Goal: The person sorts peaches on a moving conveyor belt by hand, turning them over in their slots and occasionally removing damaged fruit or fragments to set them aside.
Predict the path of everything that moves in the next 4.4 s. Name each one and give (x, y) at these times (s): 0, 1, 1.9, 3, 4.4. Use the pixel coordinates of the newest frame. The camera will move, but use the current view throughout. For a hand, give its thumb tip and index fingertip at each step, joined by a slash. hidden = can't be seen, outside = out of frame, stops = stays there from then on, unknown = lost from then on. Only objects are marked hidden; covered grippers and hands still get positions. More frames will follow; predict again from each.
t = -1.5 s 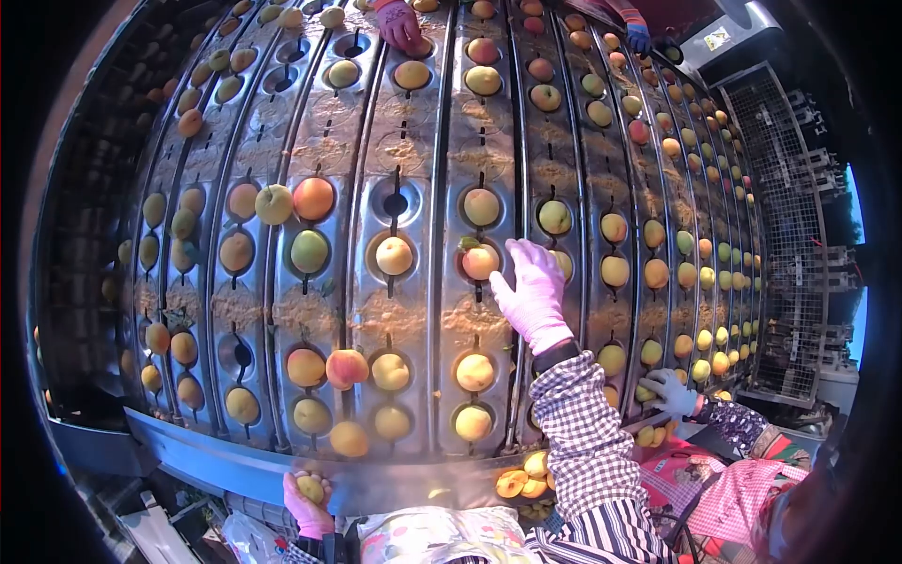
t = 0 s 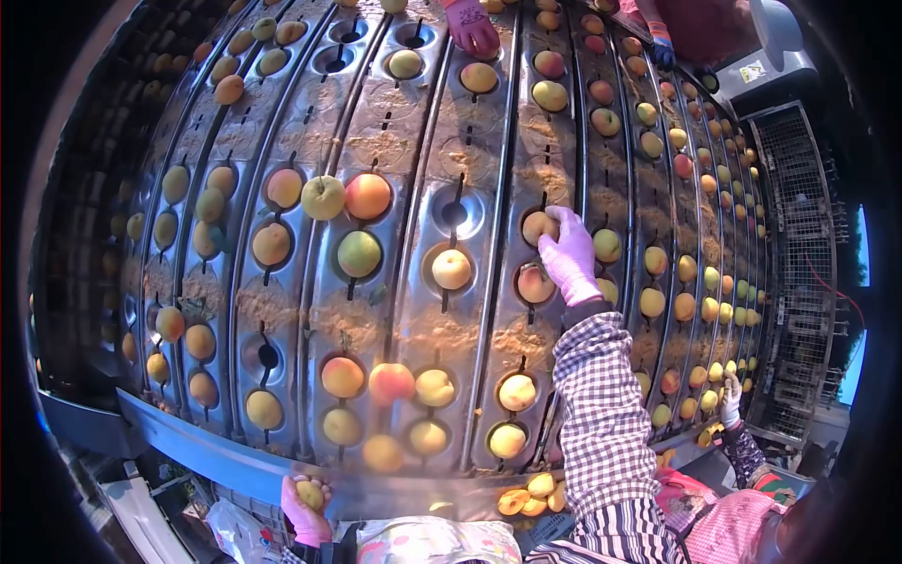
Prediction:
yellow-green peach: (309, 493) (310, 494) (241, 471) (244, 470) (226, 465)
large green peach: (323, 197) (323, 197) (323, 197) (250, 318) (260, 360)
left hand: (282, 474)/(301, 479) (283, 474)/(300, 478) (221, 451)/(236, 458) (221, 453)/(237, 459) (206, 444)/(220, 450)
right hand: (544, 234)/(549, 211) (449, 291)/(457, 261) (436, 284)/(441, 234) (250, 338)/(240, 288) (348, 278)/(355, 234)

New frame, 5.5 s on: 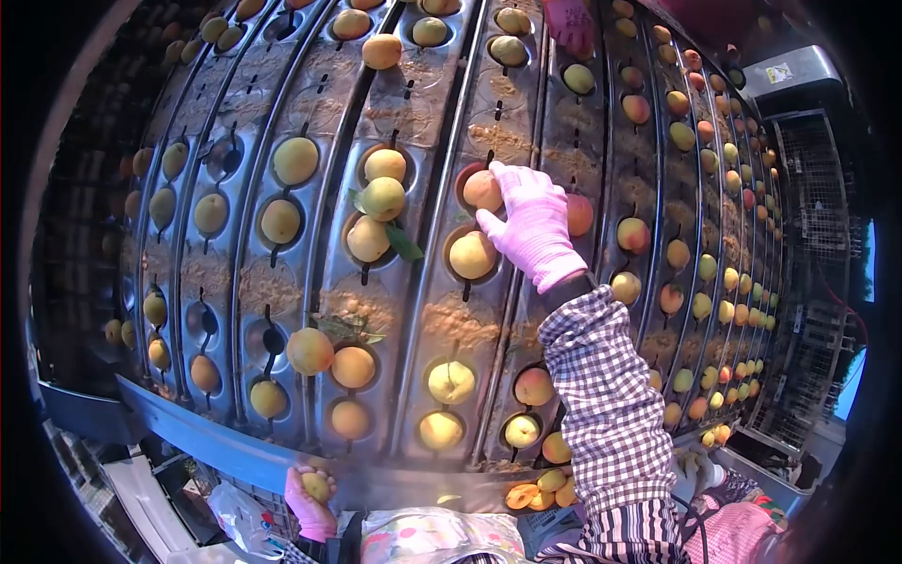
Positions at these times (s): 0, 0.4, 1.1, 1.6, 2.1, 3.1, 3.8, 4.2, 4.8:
yellow-green peach: (316, 486) (317, 486) (316, 485) (318, 482) (284, 477) (245, 466) (245, 467) (212, 423) hidden
greenish peach: (383, 197) (383, 197) (383, 197) (349, 228) (253, 342) (268, 345) stops
left hand: (290, 467)/(306, 470) (288, 466)/(305, 469) (293, 467)/(309, 470) (293, 469)/(309, 469) (258, 459)/(275, 462) (224, 443)/(240, 448) (234, 452)/(244, 450) (198, 404)/(209, 393) (323, 382)/(303, 329)
right hand: (491, 213)/(499, 167) (488, 226)/(482, 186) (429, 248)/(440, 200) (339, 264)/(342, 208) (252, 360)/(244, 332) (370, 528)/(373, 513) (420, 526)/(435, 523) (411, 542)/(420, 536) (531, 401)/(559, 388)

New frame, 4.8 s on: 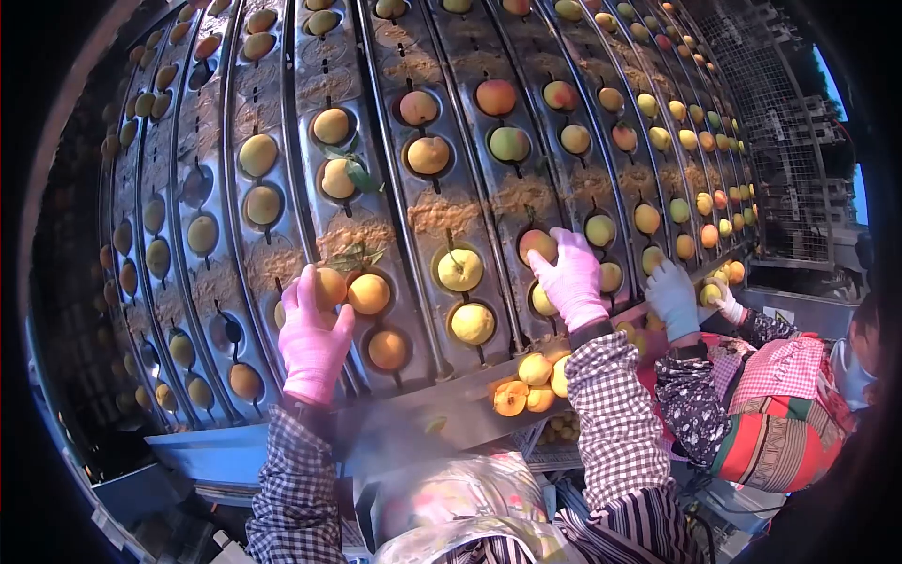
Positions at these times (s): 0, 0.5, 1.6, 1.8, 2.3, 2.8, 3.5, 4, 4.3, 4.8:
orange-yellow peach: (327, 288) (326, 285) (234, 454) (236, 456) (237, 456) (234, 453) (215, 453) (195, 451) stops
left hand: (344, 310)/(310, 266) (335, 307)/(311, 257) (245, 460)/(212, 442) (247, 459)/(216, 445) (247, 458)/(218, 446) (244, 457)/(216, 444) (223, 457)/(197, 442) (202, 455)/(179, 442) stops
right hand: (536, 257)/(556, 238) (546, 246)/(553, 233) (362, 170)/(368, 129) (333, 198)/(319, 159) (322, 181)/(329, 150) (326, 142)/(326, 111) (293, 142)/(303, 112) (245, 174)/(239, 133) (243, 173)/(238, 134) (253, 209)/(259, 184)

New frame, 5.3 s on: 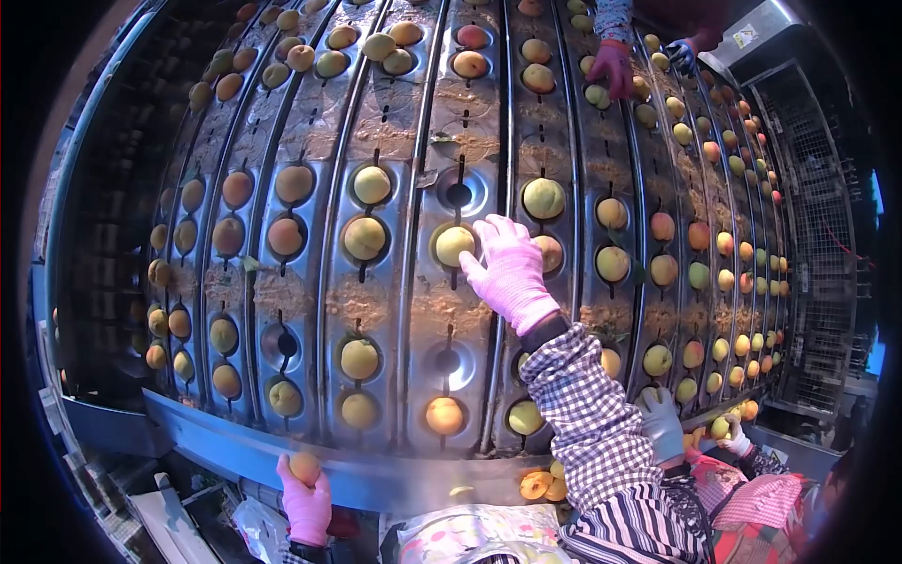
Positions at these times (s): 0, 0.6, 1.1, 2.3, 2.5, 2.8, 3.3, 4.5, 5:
yellow-green peach: hidden hidden hidden (371, 449) (331, 429) (281, 400) (276, 392) (277, 345) (283, 347)
orange-yellow peach: (304, 468) (302, 468) (286, 460) (399, 429) (434, 388) (443, 363) (437, 366) stops
left hand: (320, 476)/(283, 454) (314, 473)/(285, 450) (299, 470)/(269, 443) (391, 452)/(384, 403) (350, 420)/(344, 381) (273, 377)/(285, 360) (251, 371)/(277, 362) (180, 417)/(176, 407) (173, 397)/(164, 401)
right hand: (470, 255)/(482, 230) (444, 260)/(460, 235) (422, 435)/(429, 396) (399, 442)/(423, 406) (428, 402)/(455, 374) (444, 375)/(466, 350) (423, 383)/(450, 352) (278, 359)/(278, 329) (320, 319)/(335, 287)

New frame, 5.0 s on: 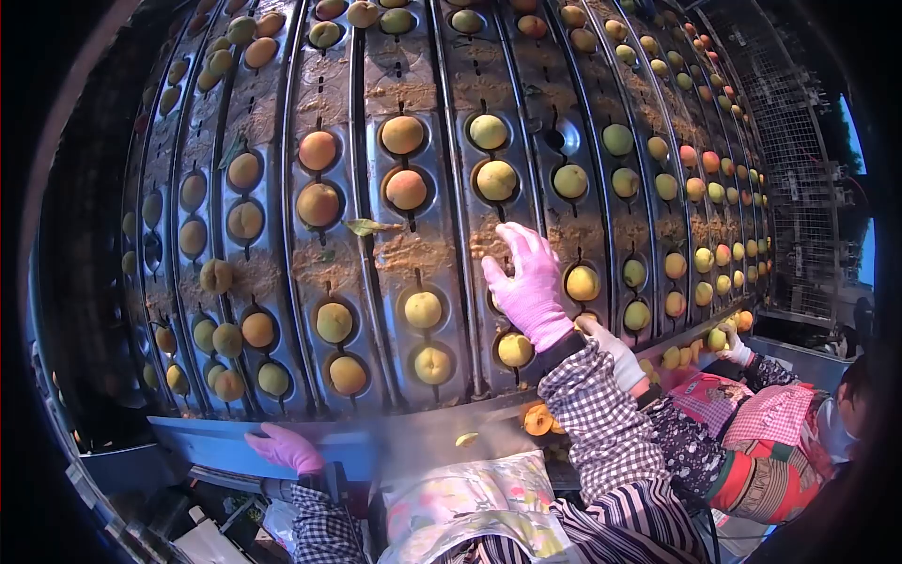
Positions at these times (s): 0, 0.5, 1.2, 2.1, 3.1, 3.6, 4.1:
left hand: (260, 424)/(245, 433) (259, 424)/(245, 436) (264, 425)/(249, 427) (245, 415)/(236, 439) (206, 413)/(199, 435) stops
right hand: (486, 264)/(499, 229) (484, 183)/(509, 159) (491, 145)/(489, 119) (553, 173)/(577, 154) (442, 137)/(461, 117) (403, 204)/(412, 168) (404, 208)/(404, 169)

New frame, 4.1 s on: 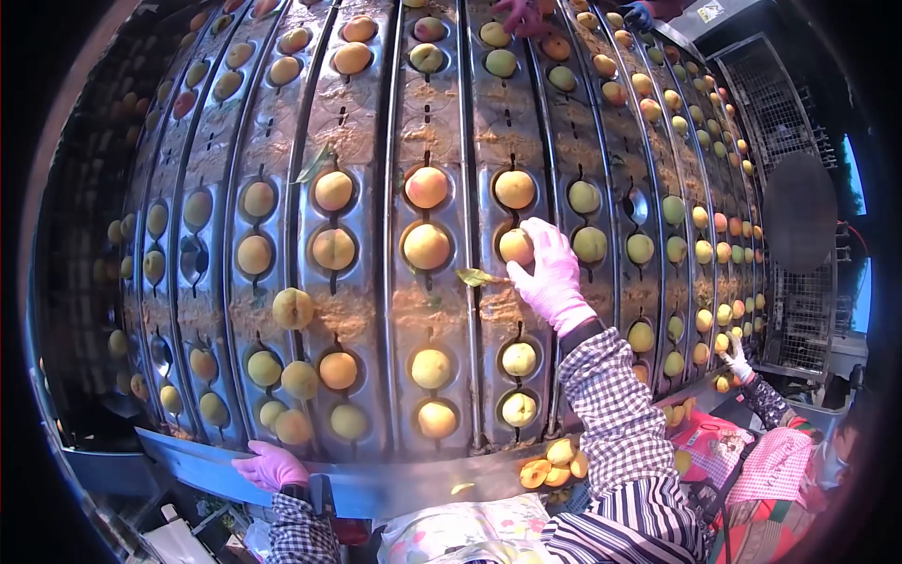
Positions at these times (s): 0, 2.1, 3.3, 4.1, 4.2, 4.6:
left hand: (247, 442)/(233, 464) (202, 425)/(181, 443) (207, 444)/(191, 461) (209, 443)/(190, 460) (207, 443)/(189, 460) (186, 437)/(169, 451)
right hand: (515, 264)/(523, 228) (521, 257)/(531, 241) (524, 200)/(543, 171) (426, 204)/(422, 164) (426, 204)/(427, 167) (426, 202)/(432, 171)

